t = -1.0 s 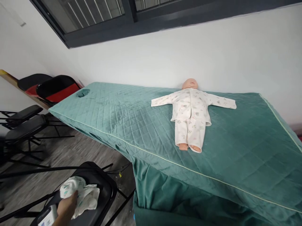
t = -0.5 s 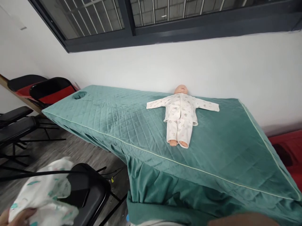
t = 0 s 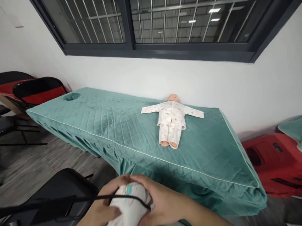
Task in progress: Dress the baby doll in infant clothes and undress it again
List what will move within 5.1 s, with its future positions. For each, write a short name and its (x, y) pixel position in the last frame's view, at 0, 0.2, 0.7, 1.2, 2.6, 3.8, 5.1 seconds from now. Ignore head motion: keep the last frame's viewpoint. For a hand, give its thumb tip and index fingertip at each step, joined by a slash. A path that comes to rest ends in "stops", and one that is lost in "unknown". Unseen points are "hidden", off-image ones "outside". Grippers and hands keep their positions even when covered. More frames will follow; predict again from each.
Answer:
white baby clothes with teal print: (130, 204) (148, 184) (124, 172) (141, 145) (213, 142) (207, 128) (207, 128)
right hand: outside/(132, 173) (154, 186)/(149, 155) (155, 172)/(155, 155) (147, 145)/(150, 136) (202, 132)/(205, 130) (172, 105)/(173, 105) (171, 106)/(172, 110)

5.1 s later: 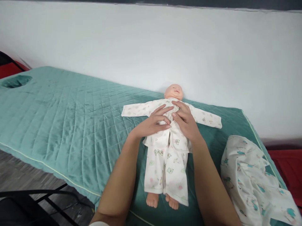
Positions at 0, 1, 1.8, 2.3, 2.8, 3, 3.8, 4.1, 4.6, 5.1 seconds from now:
baby doll: (171, 127) (171, 127) (171, 127) (173, 125) (177, 125) (177, 126) (175, 122) (174, 122) (170, 118) (164, 116)
cream patterned baby shirt: (171, 126) (148, 119) (146, 118) (146, 122) (149, 123) (150, 123) (147, 124) (148, 125) (143, 123) (192, 128)
left hand: (171, 127)/(170, 129) (138, 108)/(139, 103) (140, 106)/(139, 105) (142, 105)/(141, 105) (135, 108)/(140, 104) (136, 109)/(140, 105) (141, 110)/(143, 104) (146, 109)/(149, 101) (196, 114)/(195, 111) (189, 110)/(191, 106)
right hand: (173, 114)/(173, 122) (205, 113)/(203, 110) (192, 112)/(193, 104) (147, 112)/(144, 106) (156, 106)/(156, 105) (156, 105)/(156, 103) (190, 111)/(188, 106) (194, 119)/(194, 110) (199, 117)/(199, 110) (206, 122)/(203, 114)

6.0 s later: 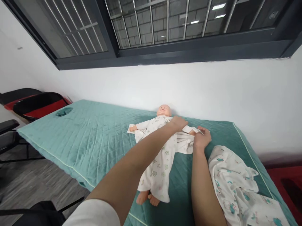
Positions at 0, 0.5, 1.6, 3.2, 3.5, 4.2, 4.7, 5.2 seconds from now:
cream patterned baby shirt: (184, 143) (184, 142) (183, 143) (140, 134) stops
cream patterned baby pants: (158, 169) (158, 169) (158, 169) (161, 152) (158, 151) (158, 155) (158, 155) (158, 160)
right hand: (198, 134)/(198, 129) (199, 133)/(203, 130) (195, 128)/(198, 127) (174, 127)/(178, 120) unknown

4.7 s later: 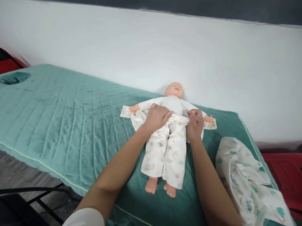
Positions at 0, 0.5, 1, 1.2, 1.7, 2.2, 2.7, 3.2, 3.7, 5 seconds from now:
cream patterned baby pants: (167, 148) (166, 148) (167, 146) (167, 142) (167, 149) (164, 150) (166, 161) (167, 195) hidden (55, 127)
left hand: (171, 112)/(167, 117) (150, 126)/(151, 126) (152, 127)/(154, 123) (153, 122)/(156, 119) (147, 142)/(147, 141) (151, 141)/(155, 138) (157, 192)/(157, 165) outside/(156, 201) unknown
right hand: (193, 112)/(187, 117) (192, 119)/(194, 133) (182, 138)/(182, 132) (180, 136)/(182, 127) (186, 138)/(185, 141) (173, 166)/(176, 156) (163, 184)/(169, 160) outside/(178, 211) unknown

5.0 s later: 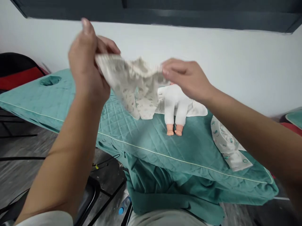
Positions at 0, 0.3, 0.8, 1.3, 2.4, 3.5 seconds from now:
baby doll: (176, 99) (176, 99) (178, 97) (143, 86) (133, 89) (133, 89)
cream patterned baby shirt: (194, 109) (194, 109) (194, 109) (194, 109) (167, 103) hidden
cream patterned baby pants: (136, 85) (143, 124) (143, 124) (143, 124) (146, 126) (183, 146)
left hand: (90, 27)/(110, 59) (160, 106)/(160, 110) unknown
right hand: (163, 74)/(163, 86) (168, 108)/(167, 111) (180, 86)/(188, 83) unknown

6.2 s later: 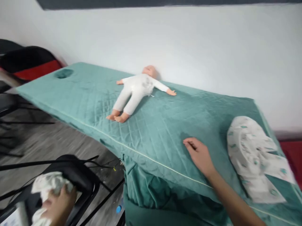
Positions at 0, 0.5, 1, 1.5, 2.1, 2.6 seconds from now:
white baby clothes with teal print: (254, 157) (254, 157) (251, 149) (196, 118) (190, 119) (188, 118)
right hand: (187, 143)/(184, 143) (235, 177)/(232, 168) (243, 148)/(250, 142) (191, 127)/(184, 121) (185, 124)/(188, 123) (207, 116)/(207, 116)

